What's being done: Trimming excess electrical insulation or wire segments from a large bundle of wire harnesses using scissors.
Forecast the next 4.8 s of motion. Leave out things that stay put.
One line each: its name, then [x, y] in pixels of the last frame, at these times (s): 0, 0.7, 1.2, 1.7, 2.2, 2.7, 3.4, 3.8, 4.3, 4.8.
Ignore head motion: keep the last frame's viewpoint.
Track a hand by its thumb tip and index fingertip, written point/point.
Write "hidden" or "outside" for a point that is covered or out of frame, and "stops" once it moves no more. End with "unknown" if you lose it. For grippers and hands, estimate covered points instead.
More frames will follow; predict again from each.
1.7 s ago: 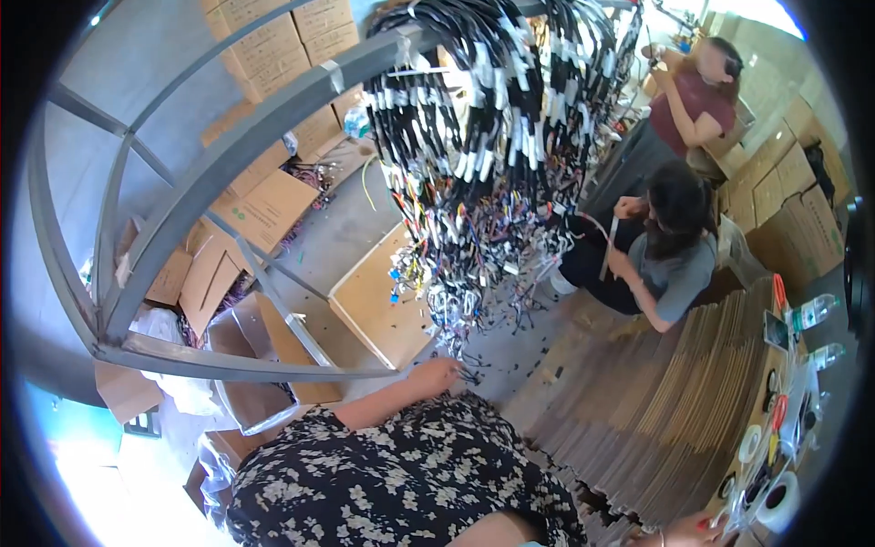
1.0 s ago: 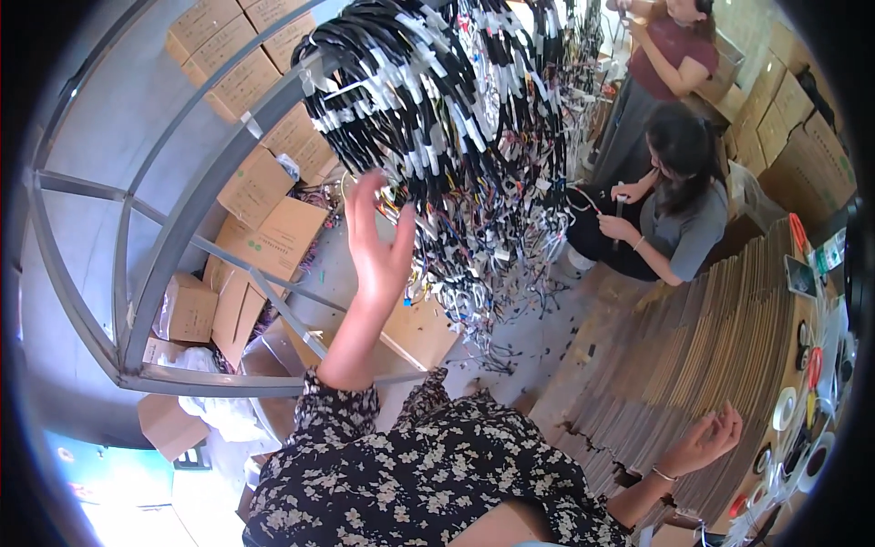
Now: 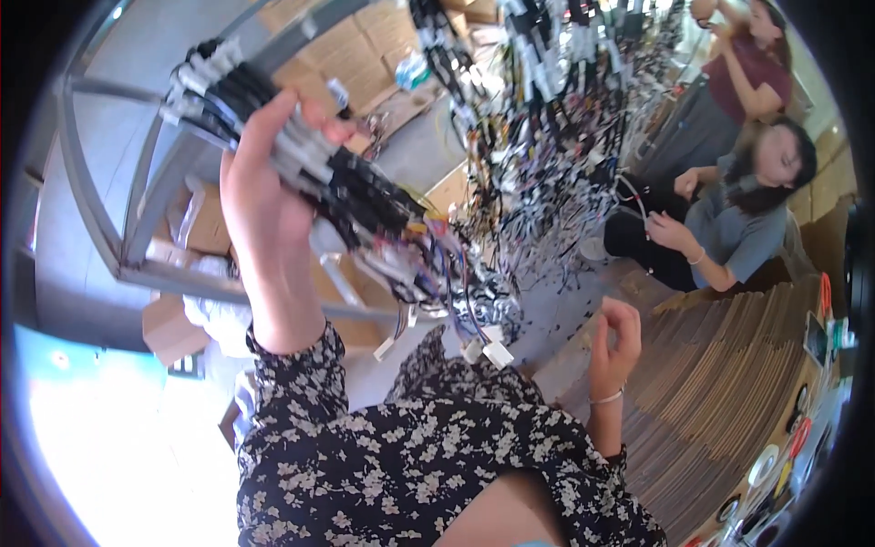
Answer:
bundle of black wire harnesses: [335, 185] [355, 208] [344, 193] [334, 186] [331, 192] [363, 144] [363, 104] [337, 109] [315, 96] [315, 96]
left hand: [284, 97]/[300, 95] [279, 136]/[288, 115] [267, 142]/[285, 112] [368, 183]/[373, 176] [359, 185]/[363, 188] [274, 42]/[293, 41] [372, 143]/[371, 101] [359, 158]/[356, 121] [294, 148]/[303, 129] [448, 87]/[455, 74]
right hand: [603, 317]/[607, 302] [494, 309]/[490, 298] [500, 342]/[499, 335] [498, 269]/[492, 251] [424, 246]/[403, 233] [462, 266]/[461, 231] [517, 276]/[511, 259] [374, 199]/[370, 146] [343, 261]/[328, 234] [543, 531]/[558, 534]

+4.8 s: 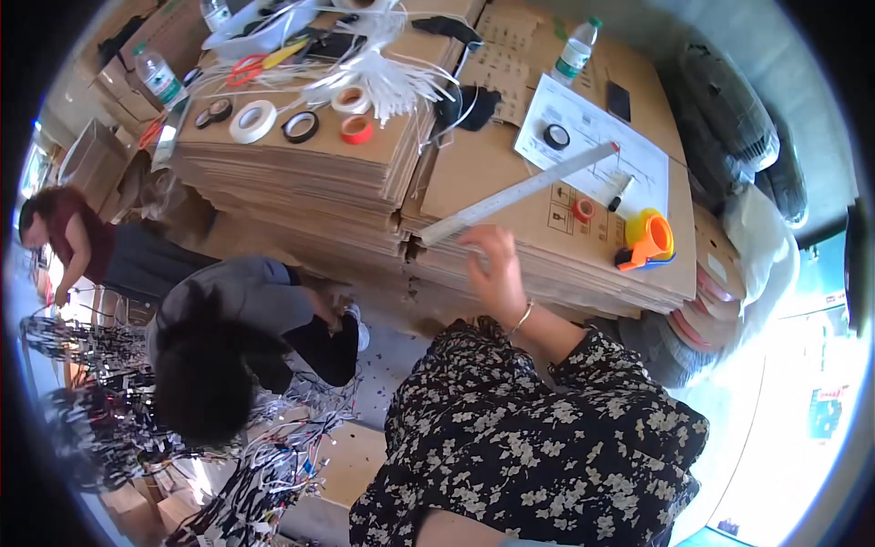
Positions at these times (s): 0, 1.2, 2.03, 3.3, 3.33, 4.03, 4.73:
orange-handled scissors: [252, 67] hidden outside outside outside outside outside
left hand: [159, 516]/[153, 510] outside outside outside outside outside outside
right hand: [475, 257]/[466, 239] [268, 53]/[276, 46] outside outside outside outside outside

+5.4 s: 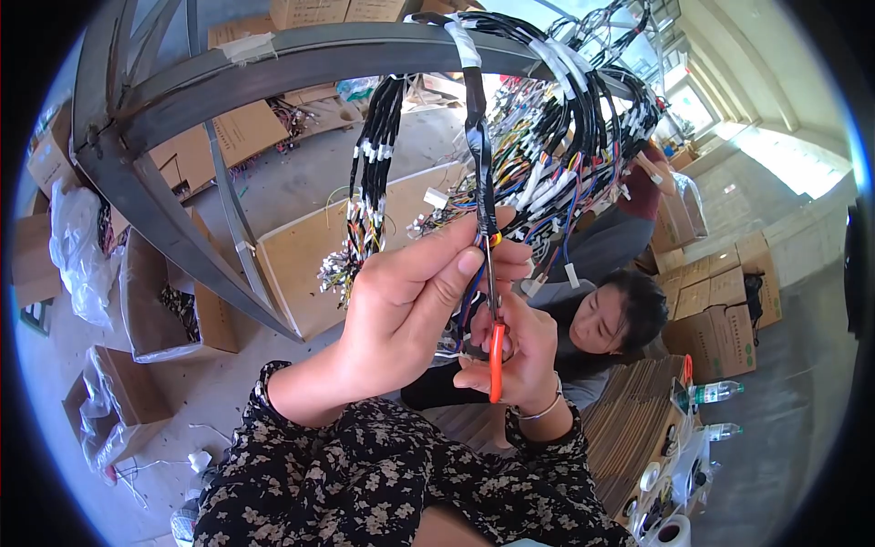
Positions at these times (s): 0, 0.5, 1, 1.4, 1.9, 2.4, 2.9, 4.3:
orange-handled scissors: [496, 325] [505, 317] [538, 267] [510, 256] [529, 245] [543, 258] [572, 256] [587, 280]
single black-taped wire harness: [487, 222] [488, 208] [472, 227] [473, 213] [448, 218] [490, 220] [477, 214] [492, 194]
left hand: [468, 254]/[495, 212] [473, 256]/[475, 213] [459, 253]/[453, 223] [453, 245]/[452, 234] [431, 217]/[414, 223] [489, 196]/[497, 198] [478, 254]/[490, 234] [470, 220]/[466, 189]
right hand: [442, 383]/[489, 327] [476, 360]/[497, 340] [471, 280]/[490, 241] [453, 258]/[488, 235] [445, 272]/[455, 240] [473, 271]/[477, 248] [522, 231]/[537, 195] [500, 325]/[506, 313]

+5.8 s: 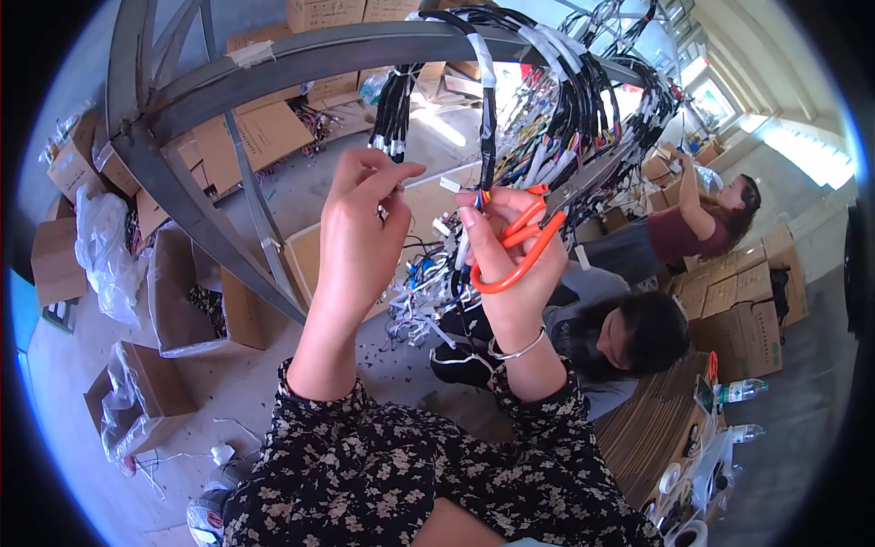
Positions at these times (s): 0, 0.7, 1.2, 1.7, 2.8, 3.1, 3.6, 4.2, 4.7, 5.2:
orange-handled scissors: [540, 222] [547, 216] [542, 216] [536, 215] [547, 291] [569, 297] [522, 289] [514, 292] [532, 335] [531, 357]
single black-taped wire harness: [484, 189] [482, 195] [479, 196] [478, 195] [477, 188] [495, 180] [495, 181] [486, 184] [490, 181] [469, 143]
scrap of black tape: [398, 187] [425, 179] hidden hidden hidden hidden hidden hidden hidden hidden
left hand: [404, 190]/[416, 170] [416, 191]/[421, 174] [412, 191]/[410, 184] [460, 205]/[461, 183] [400, 218]/[409, 209] [445, 243]/[443, 235] [424, 253]/[417, 243] [352, 243]/[350, 232] [466, 229]/[484, 208] [576, 155]/[548, 128]
right hand: [468, 212]/[485, 199] [469, 213]/[483, 199] [468, 216]/[483, 198] [462, 218]/[477, 200] [501, 276]/[503, 255] [471, 284]/[497, 251] [433, 264]/[460, 234] [442, 291]/[460, 269] [481, 356]/[486, 333] [498, 374]/[497, 359]

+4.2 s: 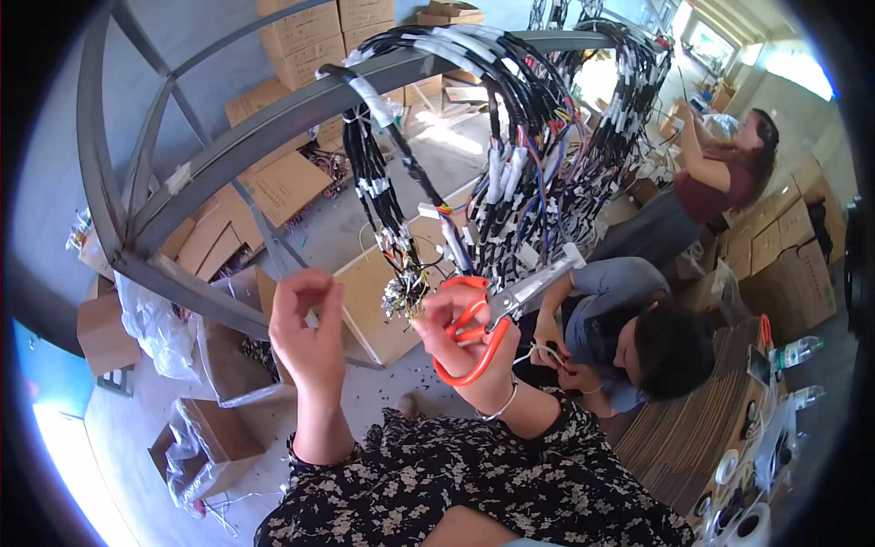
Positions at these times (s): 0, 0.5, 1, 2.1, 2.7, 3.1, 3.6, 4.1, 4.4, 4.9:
orange-handled scissors: [492, 312] [529, 350] [537, 371] [575, 199] [543, 209] [532, 278] [530, 264] [528, 261] [526, 259] [549, 221]
single black-taped wire harness: [442, 208] [438, 206] [404, 176] stops
single black-taped wire harness: hidden hidden [508, 137] [476, 160] [479, 171] [489, 164] [496, 166] [495, 165] [496, 165] [490, 169]
left hand: [337, 290]/[332, 281] [417, 263]/[429, 238] [535, 149]/[495, 130] [485, 195]/[477, 144] [491, 193]/[483, 147] [493, 191]/[487, 141] [494, 197]/[491, 139] [493, 200]/[491, 141] [495, 202]/[491, 141] [489, 208]/[483, 153]
right hand: [418, 323]/[431, 299] [473, 379]/[479, 354] [499, 393]/[501, 377] [524, 198]/[524, 165] [503, 225]/[507, 208] [493, 323]/[515, 289] [495, 301]/[520, 284] [493, 297]/[515, 280] [492, 288]/[514, 278] [503, 240]/[533, 242]

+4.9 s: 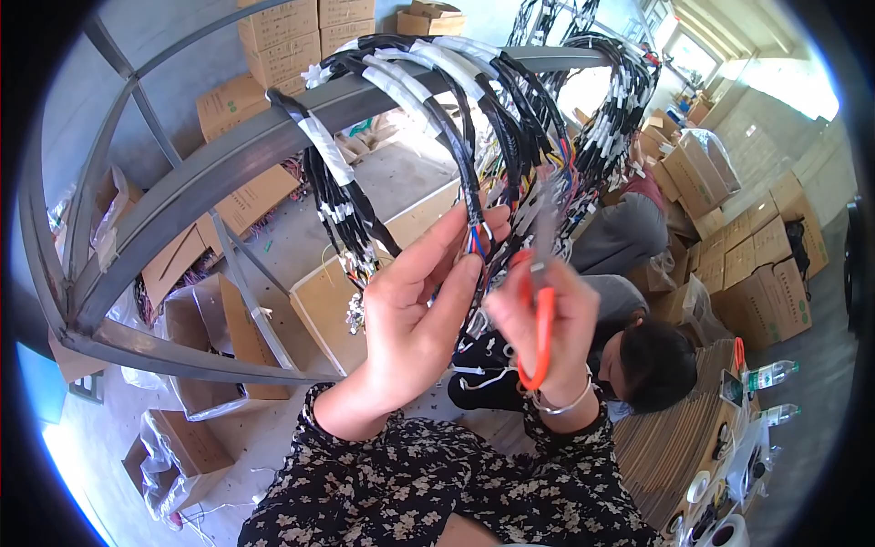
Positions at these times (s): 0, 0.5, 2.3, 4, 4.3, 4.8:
orange-handled scissors: [539, 280] [578, 260] [546, 245] [542, 250] [551, 258] [409, 251]
single black-taped wire harness: [476, 219] [487, 221] hidden [457, 208] [468, 218] hidden
left hand: [473, 264]/[470, 200] [483, 233]/[469, 220] [479, 219]/[467, 212] [466, 238]/[466, 209] [466, 250]/[464, 214] [412, 241]/[412, 219]
right hand: [487, 303]/[519, 301] [500, 248]/[510, 230] [500, 223]/[502, 205] [489, 235]/[502, 214] [489, 232]/[512, 213] [442, 254]/[451, 224]

